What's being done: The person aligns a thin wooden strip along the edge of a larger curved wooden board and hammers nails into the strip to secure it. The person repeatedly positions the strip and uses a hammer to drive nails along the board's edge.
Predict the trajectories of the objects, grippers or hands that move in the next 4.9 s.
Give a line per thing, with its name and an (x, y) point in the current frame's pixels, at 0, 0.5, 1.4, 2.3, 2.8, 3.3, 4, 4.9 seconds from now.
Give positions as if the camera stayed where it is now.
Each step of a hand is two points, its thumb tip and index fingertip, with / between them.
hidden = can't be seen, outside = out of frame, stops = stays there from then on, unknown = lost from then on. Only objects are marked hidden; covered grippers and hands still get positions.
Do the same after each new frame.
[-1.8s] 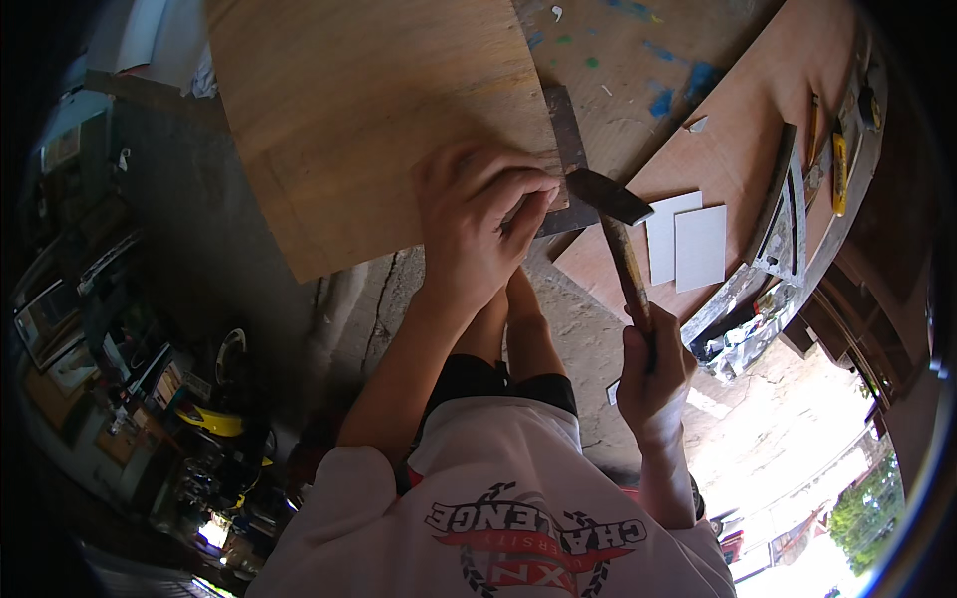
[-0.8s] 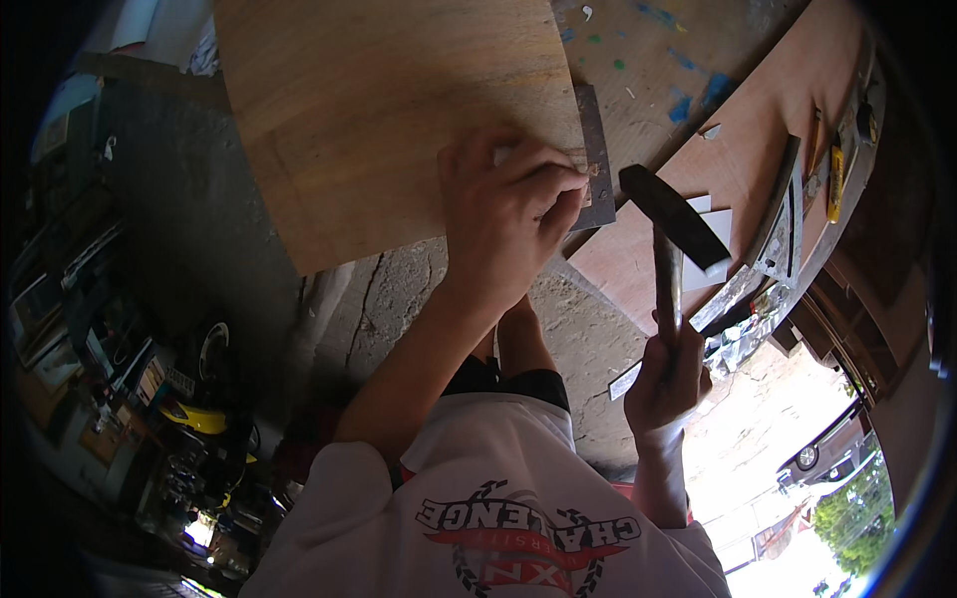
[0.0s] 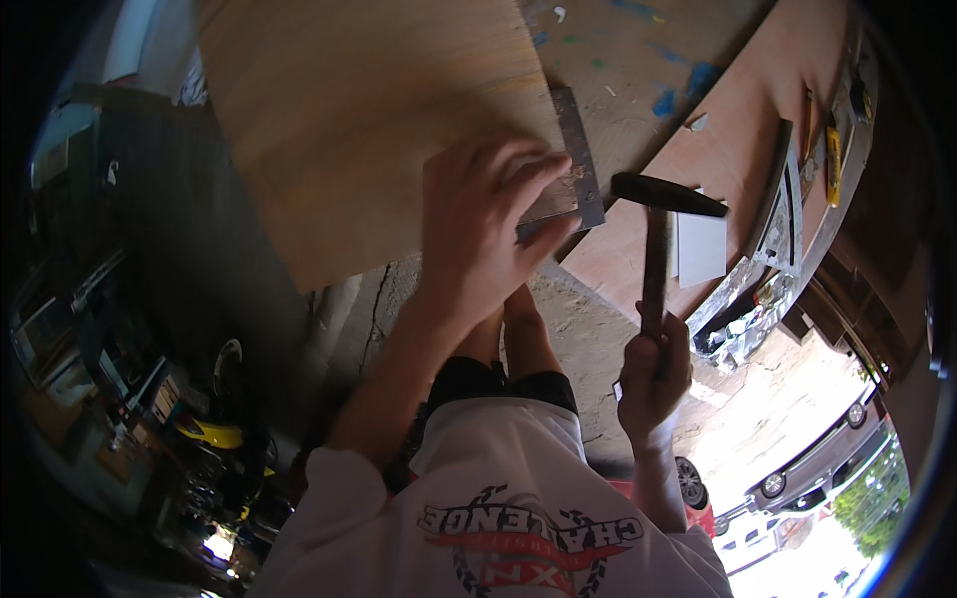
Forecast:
large plywood board with edge strip: (377, 127) (385, 78) (415, 54) (379, 92) (379, 97) (379, 97) (284, 121) outside
wooden-handled hammer: (656, 257) (596, 272) (622, 266) (594, 262) (599, 260) (659, 187) (660, 198) (636, 233)
left hand: (561, 221)/(572, 162) (509, 232)/(551, 161) (515, 259)/(523, 137) (428, 235)/(429, 223) (435, 233)/(434, 224) (384, 266)/(409, 254) (329, 338)/(189, 324) (740, 565)/(721, 381)
right hand: (644, 335)/(645, 306) (606, 339)/(591, 312) (622, 334)/(612, 309) (589, 336)/(595, 305) (594, 329)/(605, 299) (643, 256)/(656, 231) (649, 263)/(664, 241) (623, 302)/(632, 276)

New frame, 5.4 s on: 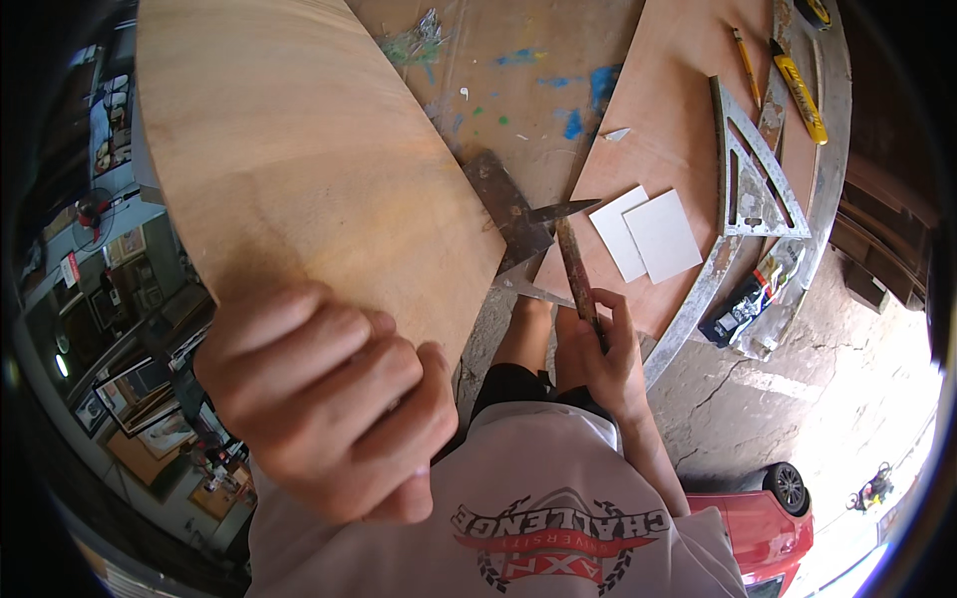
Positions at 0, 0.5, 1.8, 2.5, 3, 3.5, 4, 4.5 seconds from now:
large plywood board with edge strip: (307, 172) (309, 163) (363, 174) (377, 154) (378, 146) (377, 143) (366, 154) (364, 153)
wooden-handled hammer: (574, 266) (574, 222) (590, 194) (588, 227) (593, 250) (588, 246) (597, 247) (612, 238)
left hand: (411, 447)/(418, 349) (401, 538)/(363, 389) (409, 560)/(425, 417) (492, 552)/(485, 456) (495, 534)/(470, 456) (485, 553)/(474, 449) (452, 568)/(452, 473) (455, 555)/(449, 465)
right hand: (584, 323)/(592, 294) (535, 285)/(549, 277) (528, 265)/(559, 250) (577, 290)/(584, 276) (602, 313)/(603, 292) (603, 309)/(601, 287) (613, 308)/(609, 293) (614, 308)/(611, 293)

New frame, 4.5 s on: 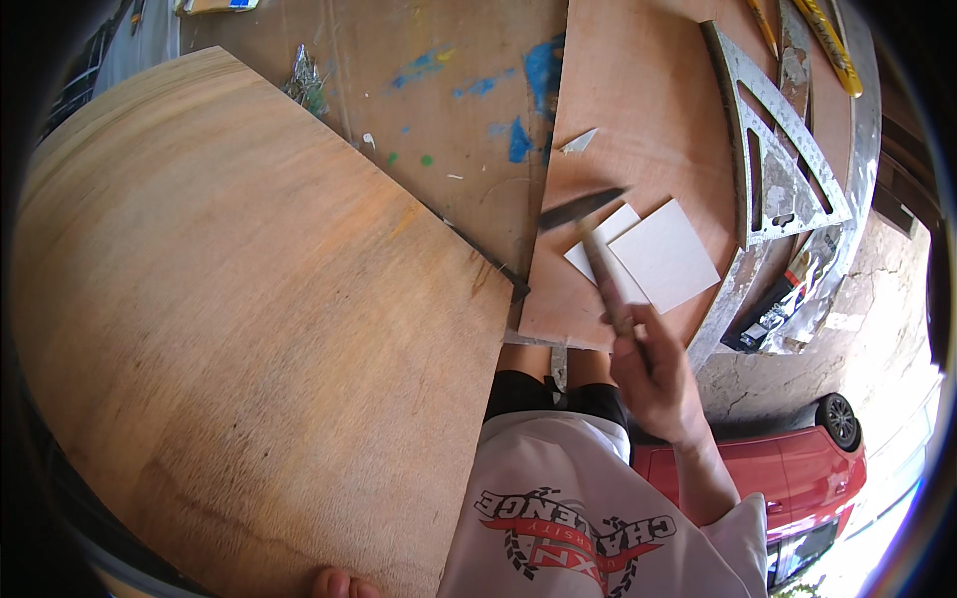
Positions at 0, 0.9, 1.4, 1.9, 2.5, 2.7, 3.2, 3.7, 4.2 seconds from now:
large plywood board with edge strip: (263, 295) (327, 237) (346, 238) (345, 234) (330, 245) (326, 250) (333, 245) (331, 250) (334, 262)
wooden-handled hammer: (601, 269) (626, 167) (626, 167) (626, 167) (626, 167) (626, 167) (626, 167) (642, 163) (632, 296)
left hand: outside (321, 409)/(289, 380) (327, 347)/(327, 321) (325, 347)/(324, 321) (362, 345)/(318, 326) (473, 309)/(484, 250) (492, 306)/(490, 267) (501, 308)/(489, 268) (503, 304)/(495, 261)
right hand: (613, 351)/(610, 329) (512, 322)/(519, 285) (496, 305)/(521, 286) (495, 300)/(522, 298) (509, 283)/(521, 291) (510, 284)/(524, 289) (591, 273)/(610, 253) (671, 269)/(684, 235) (652, 353)/(628, 362)

